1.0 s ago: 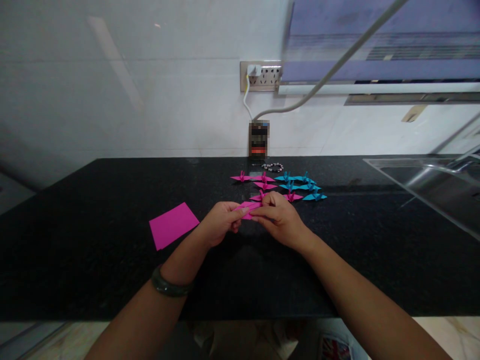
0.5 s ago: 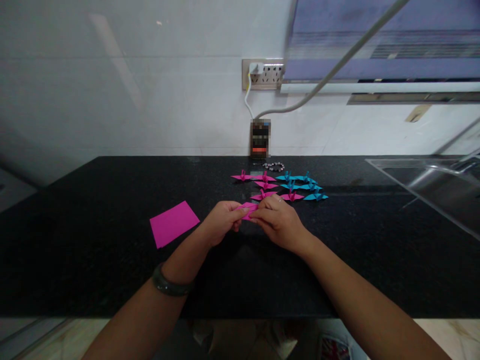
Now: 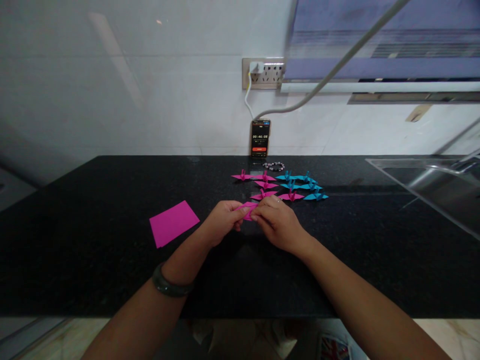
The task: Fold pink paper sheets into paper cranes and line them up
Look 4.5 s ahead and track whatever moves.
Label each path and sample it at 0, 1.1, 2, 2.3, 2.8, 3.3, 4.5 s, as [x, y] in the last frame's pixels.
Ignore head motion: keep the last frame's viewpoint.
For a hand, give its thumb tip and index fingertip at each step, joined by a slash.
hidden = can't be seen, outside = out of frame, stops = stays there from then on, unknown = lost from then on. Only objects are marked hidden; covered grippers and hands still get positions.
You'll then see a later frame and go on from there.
partly folded pink origami paper: [249, 210] [253, 203] [255, 204] [255, 202] [256, 204] [252, 212] [252, 215]
left hand: [251, 209]/[246, 220] [252, 210]/[250, 216] [253, 211]/[251, 219] [255, 211]/[251, 219] [257, 214]/[251, 197] [250, 208]/[252, 210] [253, 207]/[256, 213]
right hand: [256, 217]/[252, 218] [264, 201]/[267, 205] [258, 205]/[262, 216] [257, 208]/[263, 216] [262, 201]/[268, 214] [259, 207]/[264, 201] [263, 212]/[255, 211]

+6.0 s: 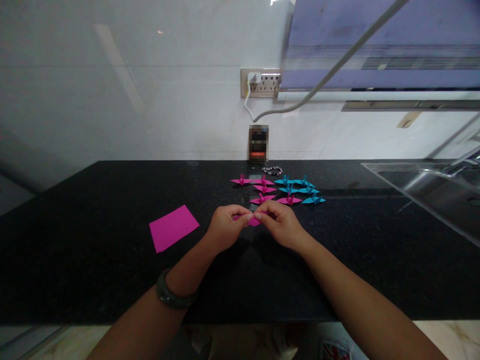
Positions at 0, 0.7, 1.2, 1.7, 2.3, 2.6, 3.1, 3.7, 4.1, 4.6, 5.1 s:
left hand: [253, 215]/[253, 218] [252, 212]/[252, 216] [249, 209]/[252, 209] [256, 217]/[251, 205] [256, 218]/[254, 216] stops
right hand: [258, 214]/[255, 218] [258, 211]/[256, 210] [253, 217]/[255, 217] [258, 210]/[257, 208] [258, 215]/[256, 214] [259, 215]/[257, 217] [258, 212]/[255, 217] [256, 216]/[254, 217] [256, 215]/[254, 217] [257, 213]/[254, 214] [258, 214]/[257, 218]

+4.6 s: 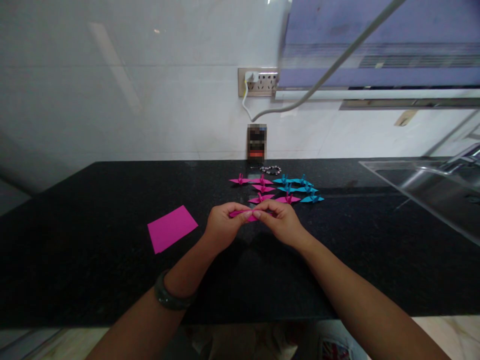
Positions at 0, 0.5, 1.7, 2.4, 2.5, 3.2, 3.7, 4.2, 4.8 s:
partly folded pink origami paper: [251, 215] [251, 217] [249, 209] [250, 210] [251, 209] stops
left hand: [252, 214]/[251, 212] [250, 211]/[252, 214] [250, 210]/[248, 213] [250, 211]/[246, 203] [252, 212]/[248, 210] [250, 213]/[249, 215] [251, 213]/[251, 215] stops

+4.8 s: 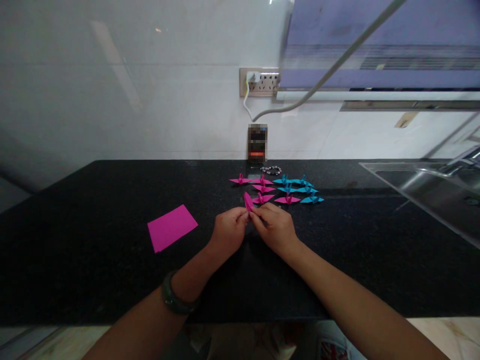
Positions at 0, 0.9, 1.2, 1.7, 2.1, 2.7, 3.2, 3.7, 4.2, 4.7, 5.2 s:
left hand: [247, 214]/[253, 218] [248, 214]/[253, 217] [249, 216]/[254, 216] [250, 217]/[254, 217] [250, 212]/[250, 211] [251, 212]/[249, 210] [249, 211]/[249, 211] [250, 212]/[247, 203] [249, 212]/[247, 209] [251, 213]/[251, 218] [251, 213]/[251, 213]

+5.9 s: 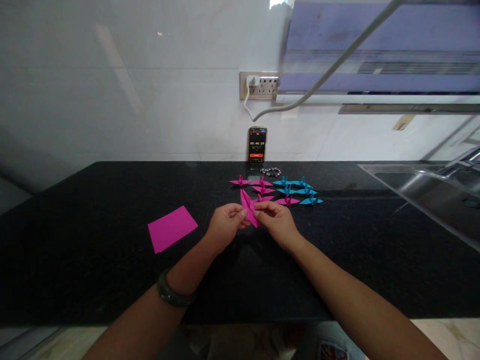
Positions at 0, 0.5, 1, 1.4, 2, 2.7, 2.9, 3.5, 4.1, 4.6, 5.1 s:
partly folded pink origami paper: [250, 209] [251, 206] [254, 205] [252, 211] [250, 214] [252, 217] stops
right hand: [255, 213]/[253, 208] [253, 213]/[253, 215] [254, 211]/[256, 217] [257, 213]/[257, 198] [256, 213]/[253, 211] [258, 215]/[251, 213] [258, 217]/[251, 216] [261, 220]/[250, 218] [259, 218]/[251, 218] [256, 216]/[254, 218] [256, 217]/[257, 220]

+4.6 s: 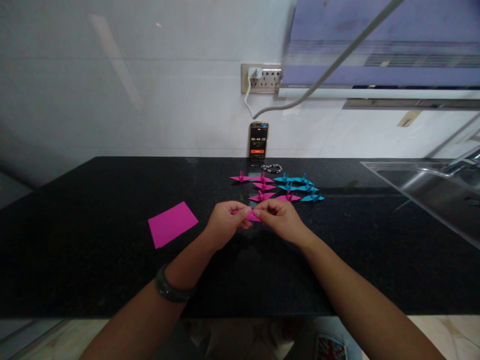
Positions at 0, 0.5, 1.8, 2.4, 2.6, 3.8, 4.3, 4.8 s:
partly folded pink origami paper: [253, 215] [251, 215] [249, 210] [247, 211] [247, 210] [249, 204] [253, 207] [253, 208]
left hand: [253, 210]/[251, 213] [249, 204]/[253, 212] [252, 214]/[249, 204] [248, 211]/[247, 207] [248, 209]/[247, 206] [254, 213]/[258, 204] [254, 212]/[250, 209] [250, 208]/[248, 203]

